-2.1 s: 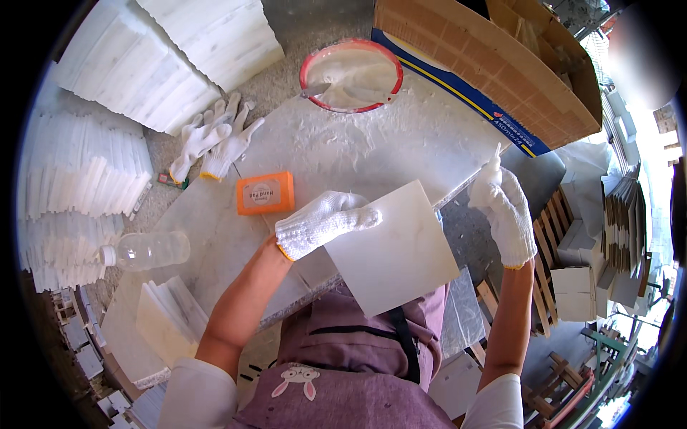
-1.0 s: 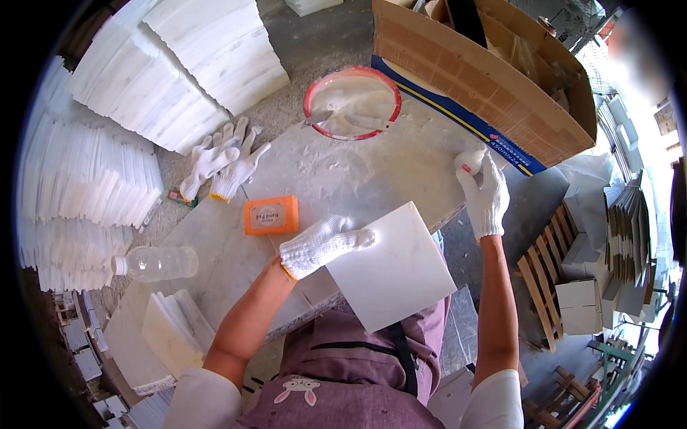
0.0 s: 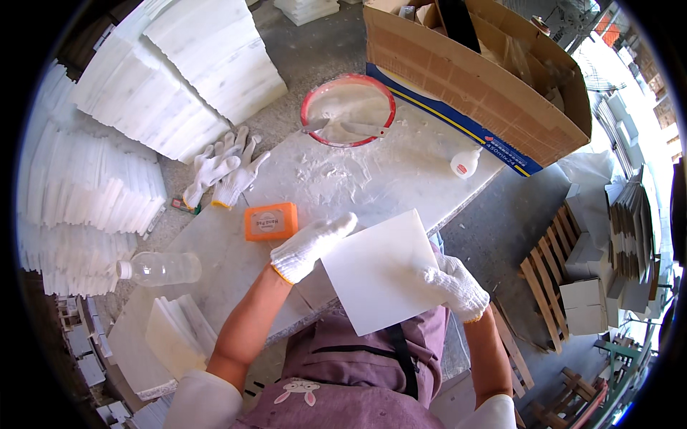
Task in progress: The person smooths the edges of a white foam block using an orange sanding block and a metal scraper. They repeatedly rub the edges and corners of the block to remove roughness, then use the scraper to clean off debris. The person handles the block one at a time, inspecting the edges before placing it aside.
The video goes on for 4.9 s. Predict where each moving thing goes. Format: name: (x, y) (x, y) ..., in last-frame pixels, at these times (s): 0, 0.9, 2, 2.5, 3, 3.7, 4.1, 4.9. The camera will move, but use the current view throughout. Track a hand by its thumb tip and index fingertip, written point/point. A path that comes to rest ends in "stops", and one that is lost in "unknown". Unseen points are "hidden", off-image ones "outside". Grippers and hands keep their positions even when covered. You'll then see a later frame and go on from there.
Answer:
white square block: (383, 272) (300, 203) (290, 173) (283, 152) (296, 164) (383, 213) (372, 232) (390, 236)
metal scraper blade: (363, 129) (363, 129) (370, 124) (386, 130) (394, 144) (481, 258) (469, 272) (436, 236)
left hand: (346, 216)/(359, 223) (273, 200)/(271, 184) (257, 158)/(264, 158) (268, 146)/(266, 145) (258, 193)/(272, 162) (351, 205)/(353, 182) (369, 205)/(358, 186) (379, 227)/(383, 191)
right hand: (424, 274)/(411, 269) (396, 155)/(412, 127) (390, 132)/(385, 128) (409, 149)/(408, 134) (409, 171)/(412, 148) (471, 280)/(464, 271) (468, 288)/(456, 279) (454, 256)/(452, 240)

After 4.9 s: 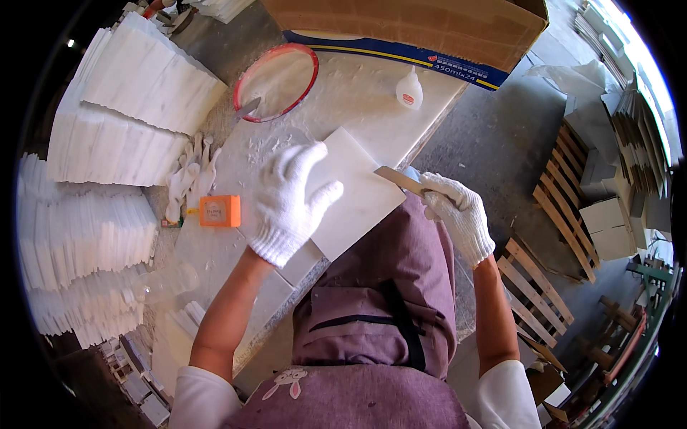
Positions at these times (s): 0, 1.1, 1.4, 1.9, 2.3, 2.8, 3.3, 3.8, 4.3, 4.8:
metal scraper blade: (399, 180) (381, 189) (384, 190) (382, 180) (381, 180) (381, 191) (381, 179) (397, 233) (375, 248) (463, 225)
left hand: (331, 187)/(319, 148) (374, 234)/(354, 189) (374, 232)/(355, 189) (375, 232)/(352, 188) (374, 230)/(350, 186) (373, 229)/(350, 187) (375, 229)/(347, 184) (372, 250)/(338, 209) (385, 265)/(386, 258) (387, 213)/(380, 178)
right hand: (430, 197)/(424, 180) (418, 197)/(406, 182) (425, 203)/(410, 187) (423, 201)/(410, 184) (420, 197)/(408, 183) (423, 195)/(405, 183) (422, 193)/(409, 180) (420, 264)/(416, 240) (398, 276)/(396, 249) (457, 246)/(453, 241)

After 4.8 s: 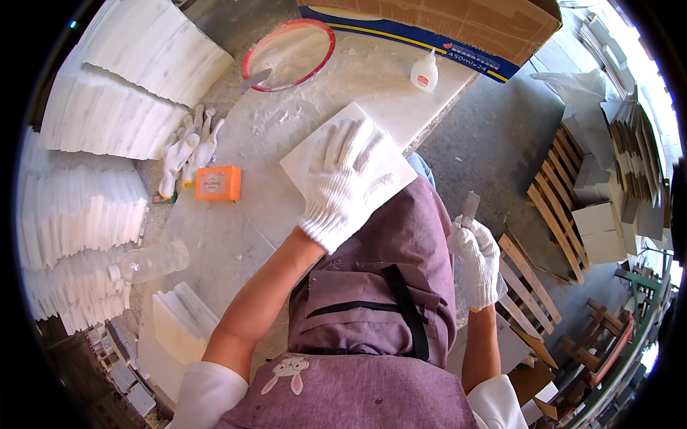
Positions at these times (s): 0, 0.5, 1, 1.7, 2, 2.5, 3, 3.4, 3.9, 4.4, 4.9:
white square block: (349, 168) (349, 168) (347, 167) (348, 168) (348, 168) (348, 168) (348, 168) (348, 164) (353, 166) (354, 169) (365, 159)
metal scraper blade: (470, 209) (443, 187) (447, 184) (417, 220) (420, 242) (469, 231) (385, 109) (304, 54) (303, 64) stops
left hand: (399, 191)/(394, 155) (389, 205)/(393, 168) (410, 202)/(414, 173) (416, 240)/(406, 233) (408, 260)/(413, 251) (380, 233)/(373, 225) (406, 264)/(403, 257) (378, 217)/(378, 181) (379, 220)/(377, 185) (378, 214)/(372, 182) (375, 199)/(373, 174)
right hand: (462, 231)/(458, 226) (433, 214)/(429, 206) (428, 215)/(422, 204) (415, 250)/(412, 241) (429, 266)/(425, 256) (466, 254)/(465, 242) (420, 143)/(411, 114) (339, 50)/(335, 44) (318, 64)/(312, 49) (437, 256)/(438, 231) (259, 203)/(237, 167)

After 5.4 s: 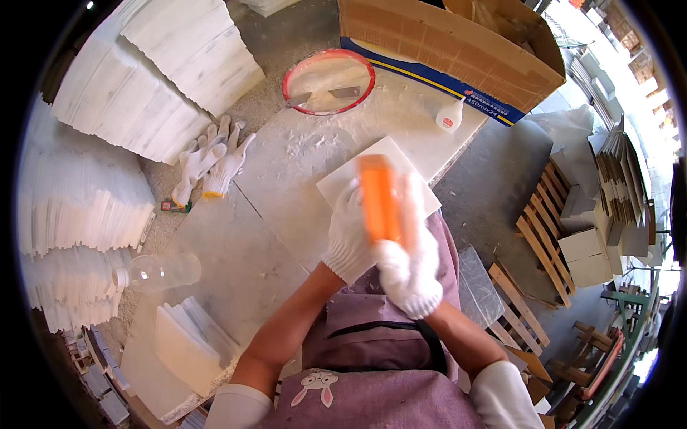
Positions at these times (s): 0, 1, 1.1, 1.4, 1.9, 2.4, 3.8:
white square block: (376, 193) (387, 206) stops
orange sanding block: (379, 202) (450, 211) (445, 216) (443, 217) (450, 216) (438, 230) (449, 211)
left hand: (400, 224)/(399, 189) (411, 185)/(408, 158) stops
right hand: (365, 245)/(397, 184) (442, 227)/(439, 217) (437, 227)/(437, 218) (437, 231)/(439, 220) (441, 232)/(445, 223) (434, 235)/(450, 219) (444, 216)/(463, 203)

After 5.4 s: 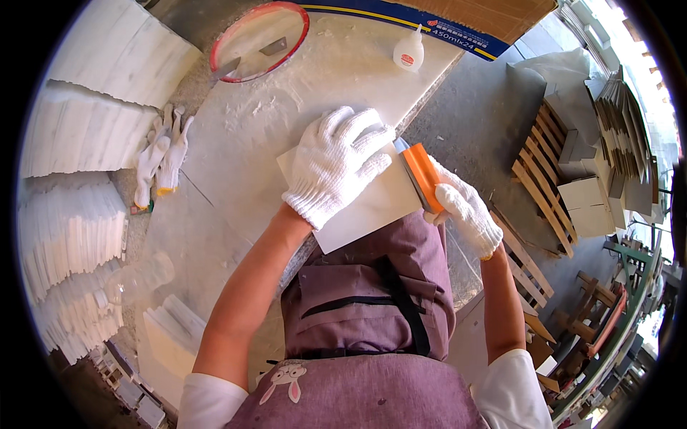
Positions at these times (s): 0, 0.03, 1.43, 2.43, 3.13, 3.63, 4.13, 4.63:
white square block: (354, 188) (352, 188) (349, 182) (316, 113) (310, 105) (325, 142) (322, 165) (330, 162)
orange sanding block: (424, 178) (426, 189) (216, 191) stops
left hand: (377, 158)/(385, 131) (377, 158)/(385, 131) (379, 161)/(382, 132) (294, 141)/(295, 99) (300, 123)/(285, 92) (335, 182)/(331, 139) (346, 207)/(353, 175) (375, 196)/(371, 172)
right hand: (443, 191)/(428, 171) (440, 198)/(427, 175) (476, 180)/(454, 172) (411, 131)/(362, 112) (359, 166)/(353, 138) (451, 172)/(427, 172) (340, 99)/(335, 65) (285, 53)/(285, 49)

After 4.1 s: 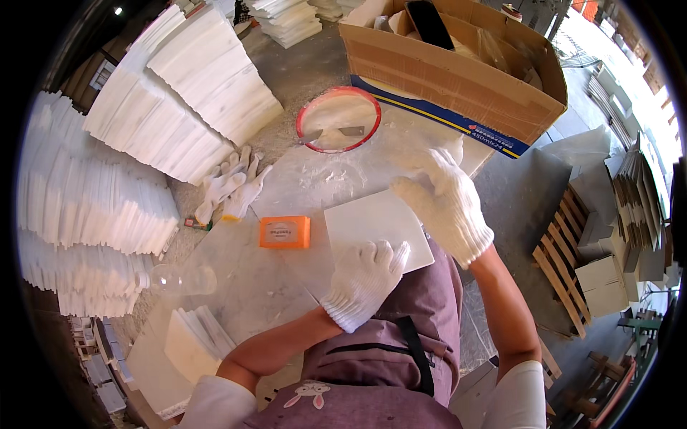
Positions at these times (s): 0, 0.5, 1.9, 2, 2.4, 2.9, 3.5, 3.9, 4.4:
white square block: (377, 233) (381, 232) (394, 232) (394, 233) (392, 242) stops
metal scraper blade: (351, 131) hidden (460, 256) (456, 249) (446, 239) (446, 230) stops
left hand: (389, 268)/(399, 244) (411, 265)/(411, 245) (416, 212)/(420, 185) (415, 212)/(419, 186) (423, 218)/(430, 200) (429, 221)/(435, 205) stops
right hand: (404, 187)/(404, 162) (361, 137)/(360, 133) (449, 274)/(435, 268) (445, 270)/(434, 265) (433, 255)/(446, 238) (433, 249)/(452, 225) stops

